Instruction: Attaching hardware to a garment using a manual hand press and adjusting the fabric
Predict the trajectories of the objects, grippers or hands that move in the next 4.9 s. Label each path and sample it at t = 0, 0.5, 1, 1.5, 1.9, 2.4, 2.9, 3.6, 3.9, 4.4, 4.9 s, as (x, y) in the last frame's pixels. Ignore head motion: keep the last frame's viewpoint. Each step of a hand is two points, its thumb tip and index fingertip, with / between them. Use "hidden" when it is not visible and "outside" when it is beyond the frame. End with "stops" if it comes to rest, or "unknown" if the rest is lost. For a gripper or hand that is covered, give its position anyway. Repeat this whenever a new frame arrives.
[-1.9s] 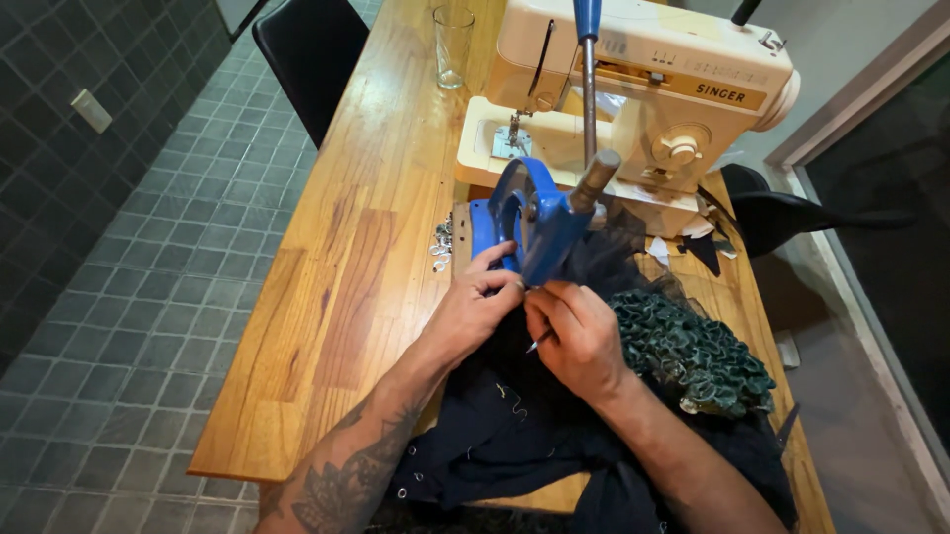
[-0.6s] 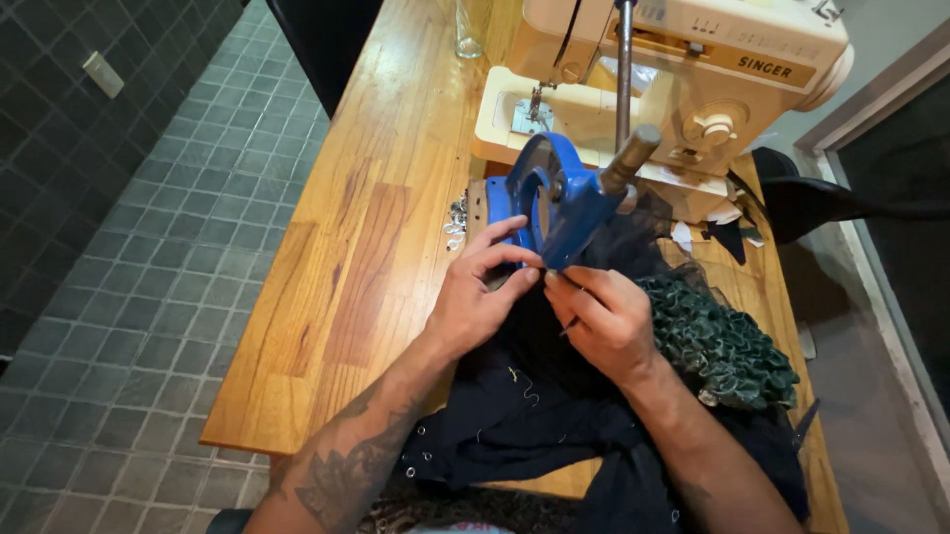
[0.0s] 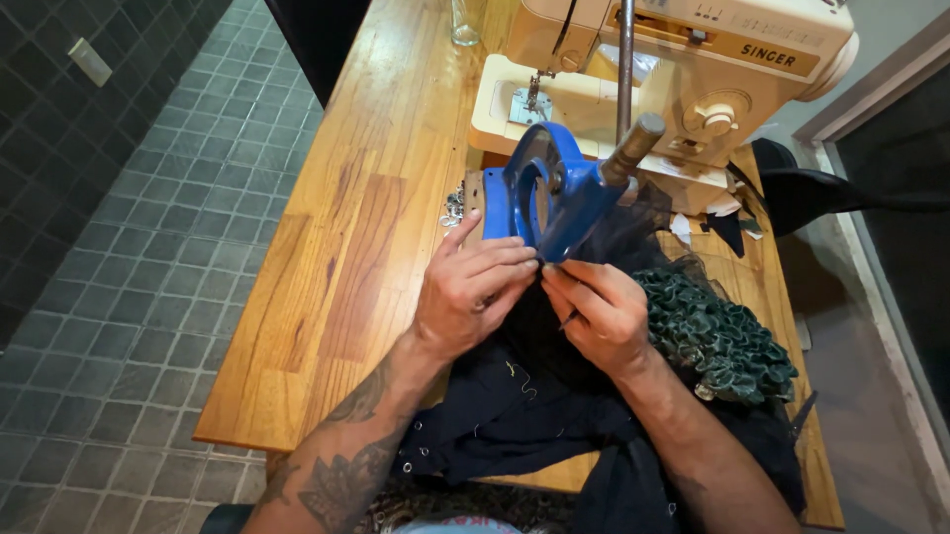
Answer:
thin metal tweezers: (567, 319) (564, 318) (563, 325) hidden hidden hidden hidden hidden (555, 269) (594, 275) (589, 271)
right hand: (547, 277)/(547, 272) (544, 273)/(545, 272) (546, 274)/(546, 278) (608, 294)/(585, 268) (601, 282)/(591, 262) (600, 263)/(579, 253) (598, 260)/(583, 254) (594, 270)/(583, 260) (593, 286)/(581, 282) (598, 286)/(590, 285) (595, 279)/(585, 278)

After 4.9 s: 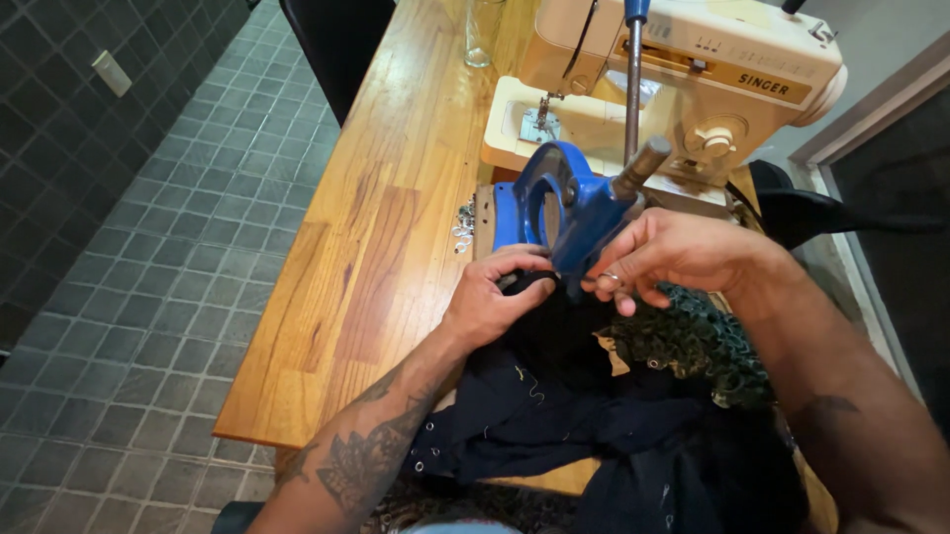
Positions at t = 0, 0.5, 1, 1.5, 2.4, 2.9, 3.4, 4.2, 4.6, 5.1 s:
thin metal tweezers: (598, 279) (593, 283) (576, 296) (568, 315) (563, 313) (561, 333) (574, 326) (577, 324) (580, 324) (587, 324)
right hand: (604, 286)/(594, 285) (599, 292)/(589, 289) (595, 320)/(581, 310) (591, 349)/(574, 333) (561, 278)/(555, 276) (566, 311)/(553, 284) (563, 280)/(555, 276) (559, 280)/(559, 276) (564, 286)/(560, 285) (565, 288)/(566, 280)

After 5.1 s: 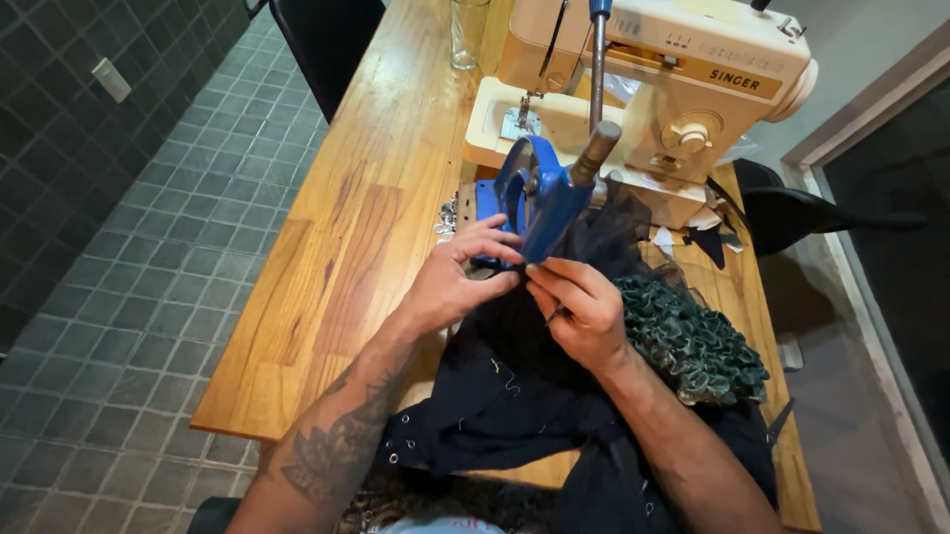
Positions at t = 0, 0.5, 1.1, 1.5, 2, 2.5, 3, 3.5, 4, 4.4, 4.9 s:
blue manual hand press: (542, 194) (542, 194) (542, 194) (542, 194) (542, 194) (542, 194) (542, 194) (542, 194) (532, 201) (536, 199) (519, 195)
left hand: (520, 282)/(518, 260) (523, 270)/(517, 269) (516, 294)/(491, 244) (466, 306)/(473, 291) (482, 265)/(480, 268) (522, 268)/(525, 258) (521, 266)/(521, 261) (519, 270)/(518, 263) (513, 267)/(515, 266) (515, 266)/(517, 265) (515, 266)/(517, 257)
right hand: (531, 279)/(531, 271) (533, 273)/(526, 274) (531, 272)/(523, 262) (543, 277)/(524, 267) (543, 283)/(526, 269) (537, 282)/(532, 273) (549, 267)/(547, 253) (647, 100)/(624, 88) outside outside (807, 7)/outside

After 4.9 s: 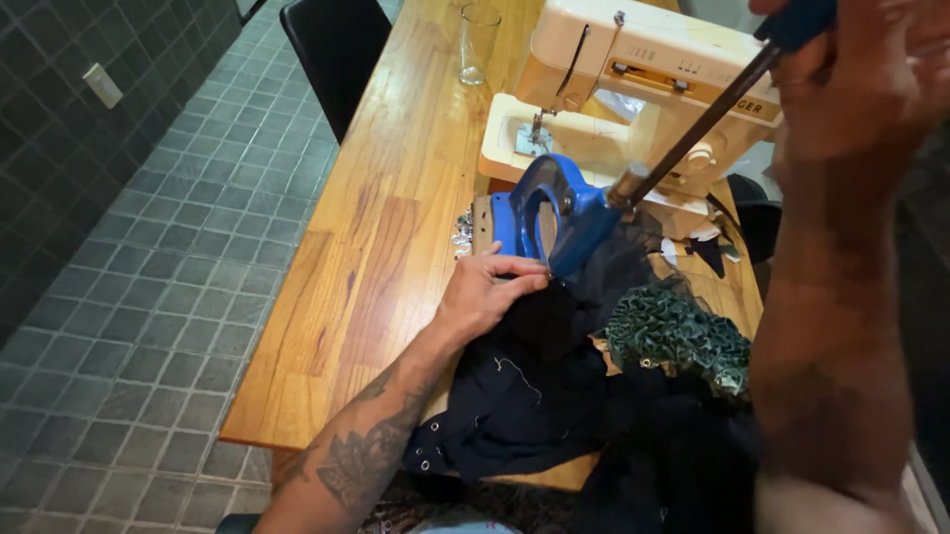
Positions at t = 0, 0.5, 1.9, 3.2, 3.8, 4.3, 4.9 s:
black garment with tulle and green ruffles: (549, 393) (549, 398) (559, 402) (564, 411) (558, 402) (561, 395) (551, 393)
blue manual hand press: (568, 215) (592, 237) (694, 284) (585, 226) (574, 217) stops
left hand: (545, 279)/(546, 270) (538, 285)/(543, 262) (549, 296)/(544, 277) (558, 300)/(551, 275) (557, 298)/(551, 274) (556, 291)/(549, 273) (447, 240)/(453, 231)
right hand: (843, 58)/outside outside/(928, 120) (828, 421)/(815, 365) (682, 100)/(690, 56) (607, 236)/(604, 213) (548, 278)/(553, 278) (554, 284)/(562, 282)

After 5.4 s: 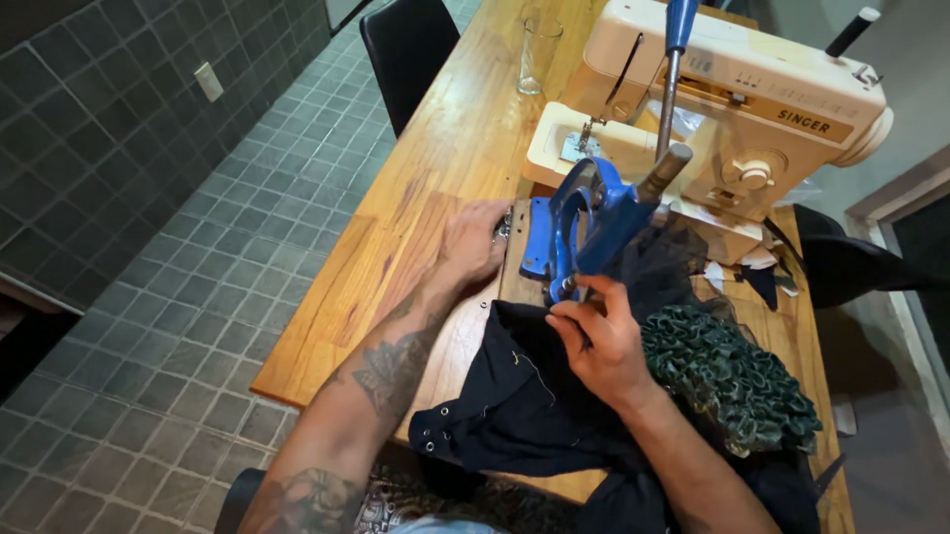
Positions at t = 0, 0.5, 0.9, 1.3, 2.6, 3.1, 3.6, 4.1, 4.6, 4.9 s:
black garment with tulle and green ruffles: (561, 398) (550, 392) (547, 404) (549, 413) (599, 416) (590, 408) (591, 425) (579, 424) (580, 420) (571, 427)
blue manual hand press: (601, 220) (596, 221) (608, 255) (614, 252) (620, 240) (606, 243) (603, 259) (605, 255) (593, 239) (584, 244)
left hand: (500, 238)/(516, 205) (502, 223)/(517, 193) (521, 245)/(534, 204) (516, 256)/(520, 244) (519, 252)/(514, 248) (501, 237)/(495, 233) (498, 234)/(501, 231) (518, 233)/(515, 209) (501, 221)/(507, 212) (503, 220)/(507, 216)
right hand: (554, 312)/(560, 308) (538, 305)/(542, 298) (544, 313)/(550, 316) (550, 312)/(557, 313) (636, 323)/(618, 313) (620, 333)/(608, 320) (639, 284)/(637, 282) (590, 305)/(594, 295) (565, 259)/(575, 270) (578, 282)/(580, 298)

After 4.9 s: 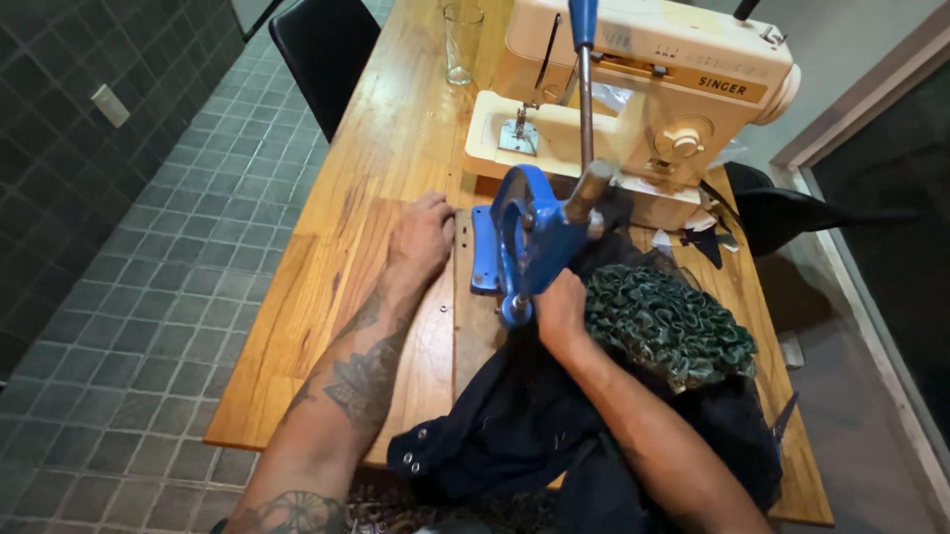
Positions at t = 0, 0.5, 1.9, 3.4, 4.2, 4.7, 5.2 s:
left hand: (453, 219)/(456, 215) (450, 219)/(447, 223) (433, 210)/(436, 200) (446, 220)/(452, 210) (428, 208)/(431, 198) (449, 214)/(443, 211) (441, 210)/(439, 210)
right hand: (536, 271)/(541, 286) (539, 276)/(536, 290) (548, 292)/(551, 283) stops

